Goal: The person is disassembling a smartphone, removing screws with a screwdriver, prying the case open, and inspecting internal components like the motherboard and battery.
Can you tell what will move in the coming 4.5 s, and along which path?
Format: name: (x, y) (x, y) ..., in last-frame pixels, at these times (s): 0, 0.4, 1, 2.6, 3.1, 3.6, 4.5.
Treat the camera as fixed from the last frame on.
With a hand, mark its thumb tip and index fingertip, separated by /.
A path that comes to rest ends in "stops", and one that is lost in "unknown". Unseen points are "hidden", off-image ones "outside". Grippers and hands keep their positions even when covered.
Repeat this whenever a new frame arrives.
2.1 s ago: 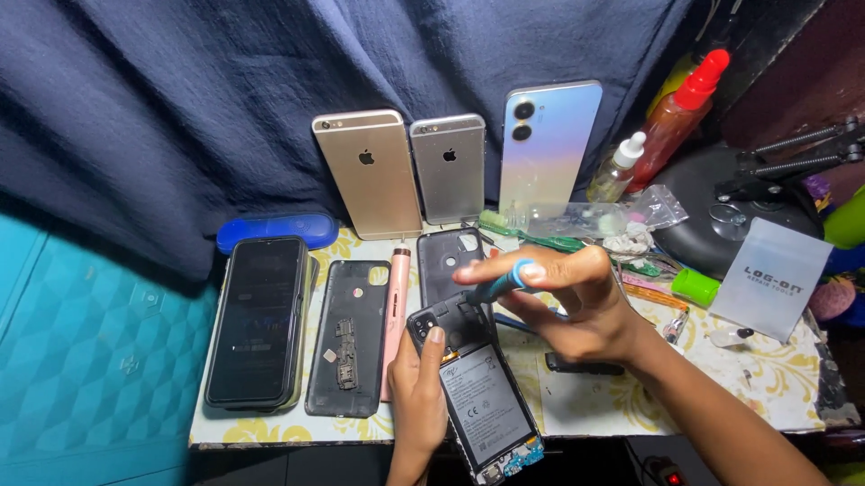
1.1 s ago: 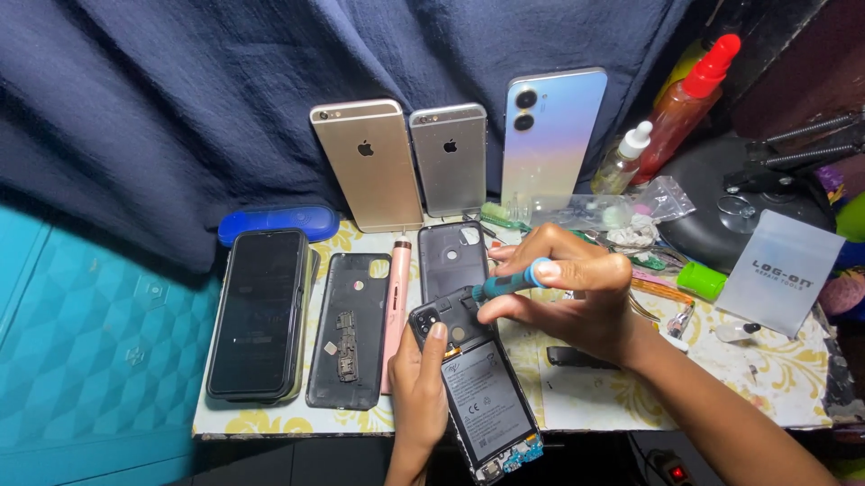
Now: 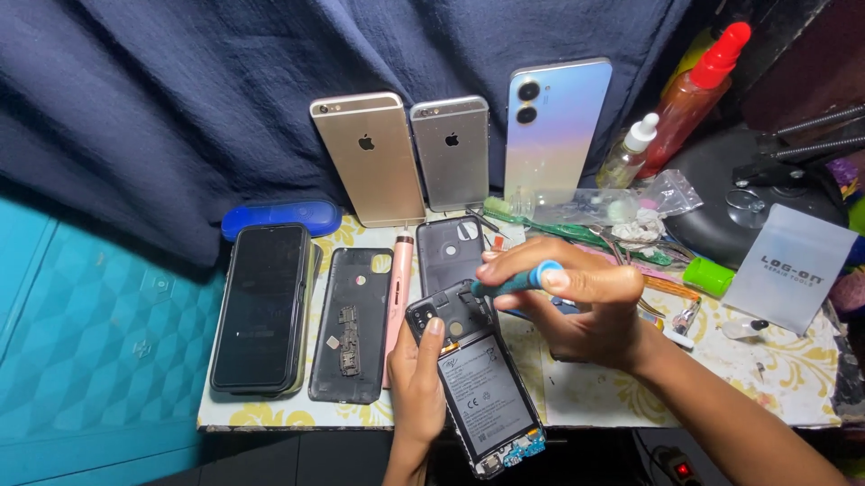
blue precision screwdriver: (508, 282) (538, 261) (506, 271) hidden hidden hidden (500, 264)
left hand: (434, 327)/(446, 302) (435, 328)/(445, 299) (431, 327)/(452, 313) (457, 330)/(440, 300) (459, 331)/(446, 316) (467, 328)/(452, 312) (448, 327)/(441, 305)
right hand: (508, 294)/(559, 278) (513, 289)/(612, 232) (473, 307)/(477, 283) unknown

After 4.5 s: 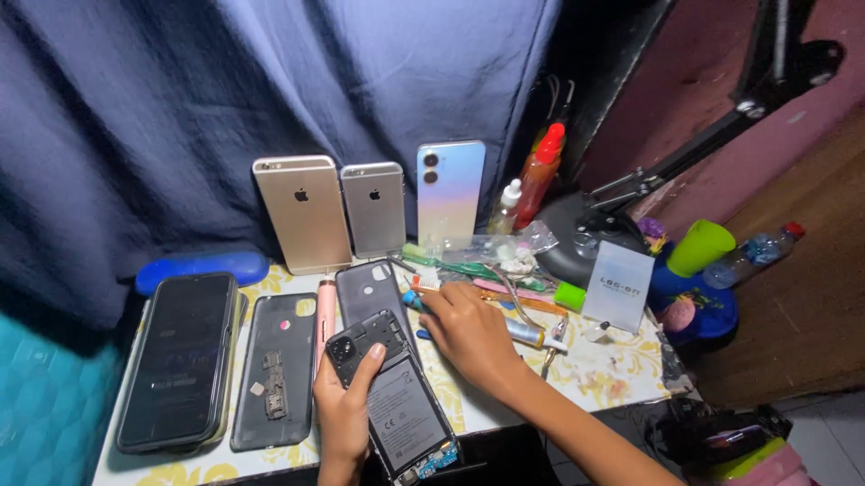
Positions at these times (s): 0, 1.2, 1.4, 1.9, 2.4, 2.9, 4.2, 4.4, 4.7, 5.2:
blue precision screwdriver: (419, 301) (414, 319) stops
pink tweezers: (511, 290) hidden hidden (473, 262) (460, 296) (456, 311) (459, 335) (451, 321) (450, 334) (437, 372)
right hand: (427, 319)/(428, 302) (483, 288)/(498, 292) (488, 276)/(493, 274) (467, 276)/(473, 248) (422, 317)/(431, 295) (420, 327)/(431, 308) (425, 337)/(438, 349) (421, 337)/(437, 326) (421, 337)/(433, 341) (430, 368)/(410, 350)

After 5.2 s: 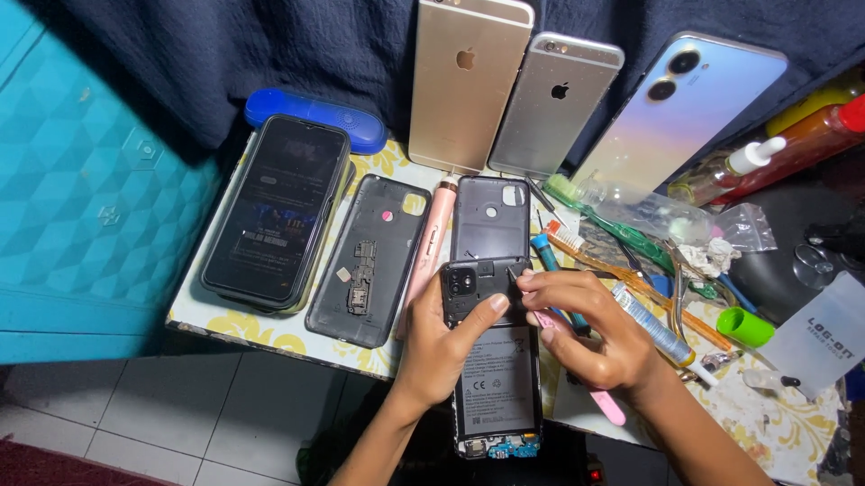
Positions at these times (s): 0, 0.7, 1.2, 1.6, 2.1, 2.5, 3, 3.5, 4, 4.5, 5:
opened smartphone with exposed battery: (492, 359) (490, 359) (491, 357) (491, 352) (496, 355) (501, 354) (509, 350) (513, 346) (515, 350) (527, 362) (527, 362)
pink tweezers: (568, 351) (563, 349) (702, 281) (618, 226) (648, 249) stops
black motherboard cover with camera window: (484, 289) (480, 287) (483, 284) (489, 281) (496, 283) (503, 285) (541, 254) (563, 240) (566, 229) (551, 212) (555, 207)
left hand: (496, 306)/(494, 283) (491, 305)/(489, 280) (490, 303)/(492, 284) (493, 298)/(492, 279) (501, 300)/(498, 279) (539, 331)/(491, 257) (548, 324)/(487, 247) (510, 283)/(466, 244) (507, 284)/(463, 257) (544, 225)/(531, 207) (541, 223)/(525, 208)
right hand: (546, 332)/(535, 305) (542, 339)/(529, 307) (628, 255)/(668, 250) (630, 246)/(622, 233) (530, 332)/(526, 250) (533, 318)/(528, 258) (556, 288)/(569, 227) (570, 279)/(587, 215) (607, 260)/(564, 239) (590, 228)/(544, 219) (587, 224)/(553, 221)

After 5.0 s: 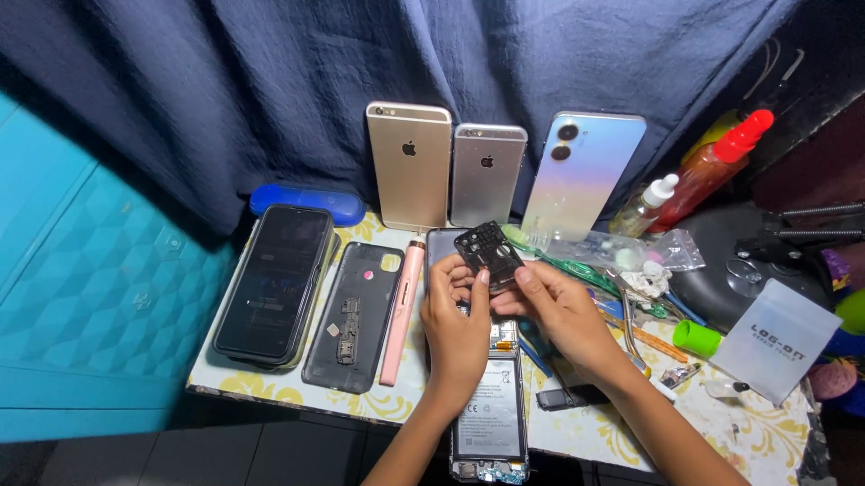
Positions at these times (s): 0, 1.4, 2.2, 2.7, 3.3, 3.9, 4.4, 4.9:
opened smartphone with exposed battery: (489, 394) (489, 394) (480, 402) (485, 370) (351, 346) (349, 382) stops
black motherboard cover with camera window: (489, 257) (519, 269) stops
purple-gray phone back cover: (442, 247) (442, 247) (442, 247) (442, 247) (442, 247) (450, 309) (483, 299) (618, 292)
left hand: (480, 271)/(467, 260) (426, 276)/(434, 262) (426, 288)/(437, 279) (500, 364)/(461, 307) (350, 333)/(337, 287) (347, 366)/(335, 319) (343, 370)/(331, 320) (341, 371)/(329, 321)
right hand: (523, 268)/(501, 268) (518, 310)/(518, 282) (506, 323)/(510, 319) (530, 284)/(522, 296) (496, 321)/(484, 311) (491, 387)/(488, 373) (557, 371)/(554, 354) (690, 389)/(690, 384)

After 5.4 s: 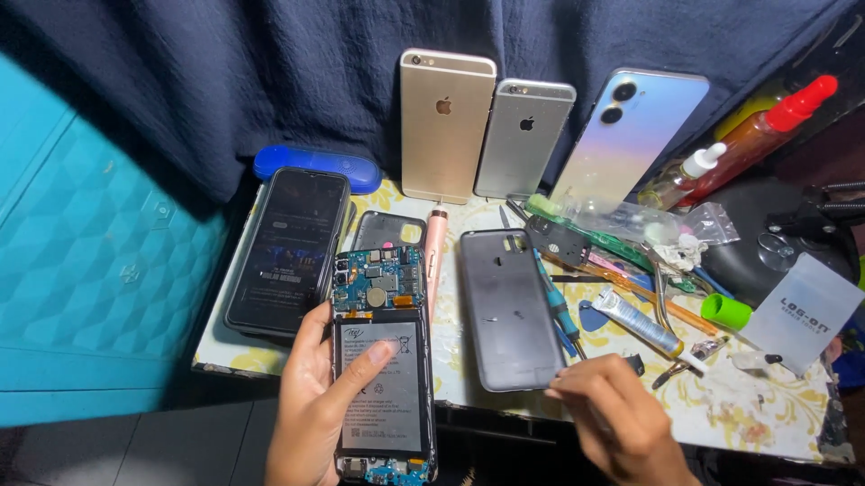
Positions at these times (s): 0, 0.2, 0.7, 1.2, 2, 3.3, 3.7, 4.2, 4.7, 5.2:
opened smartphone with exposed battery: (383, 367) (395, 370) (452, 374) (428, 398) (325, 427) (333, 443) (327, 442) (326, 444) (324, 444) (332, 421)
blue precision screwdriver: (560, 309) (560, 309) (560, 309) (560, 309) (560, 309) (526, 246) (444, 289) (421, 327) (427, 326) (433, 322)
purple-gray phone back cover: (511, 309) (487, 307) (477, 277) stops
left hand: (381, 352)/(362, 298) (395, 355)/(371, 302) (449, 359)/(432, 307) (424, 391)/(411, 336) (318, 428)/(302, 370) (325, 441)/(302, 391) (318, 444)/(298, 395) (318, 445)/(300, 397) (315, 449)/(297, 400) (318, 418)/(315, 367)
right hand: (563, 404)/(559, 388) (513, 400)/(515, 383) (553, 325)/(533, 303) (537, 316)/(531, 303) (394, 300)/(401, 286) (528, 255)/(538, 229) (440, 298)/(460, 275) (409, 337)/(430, 315) (412, 330)/(437, 312) (421, 328)/(444, 310)

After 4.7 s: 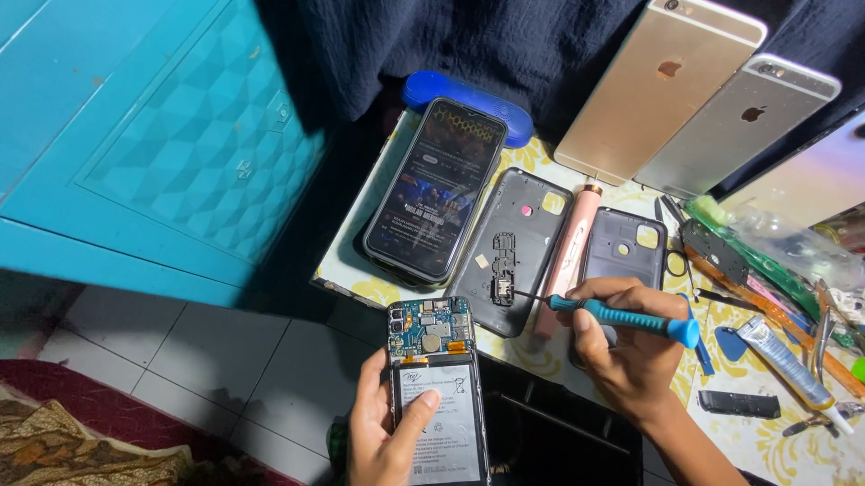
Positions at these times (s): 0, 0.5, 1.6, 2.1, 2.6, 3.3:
opened smartphone with exposed battery: (439, 402) (469, 385) (487, 399) (509, 379) (506, 379) (513, 379)
blue precision screwdriver: (614, 316) (618, 313) (648, 299) (649, 299) (645, 307) (640, 310)
small black speaker module: (504, 269) (508, 271) (521, 273) (525, 275) (534, 274) (534, 274)
left hand: (429, 404)/(407, 348) (454, 378)/(441, 321) (469, 410)/(446, 344) (489, 381)/(475, 314) (488, 376)/(469, 315) (494, 380)/(475, 312)
right hand: (578, 314)/(623, 303) (586, 313)/(628, 303) (607, 302)/(642, 288) (606, 298)/(642, 288) (597, 308)/(638, 295) (593, 311)/(619, 303)

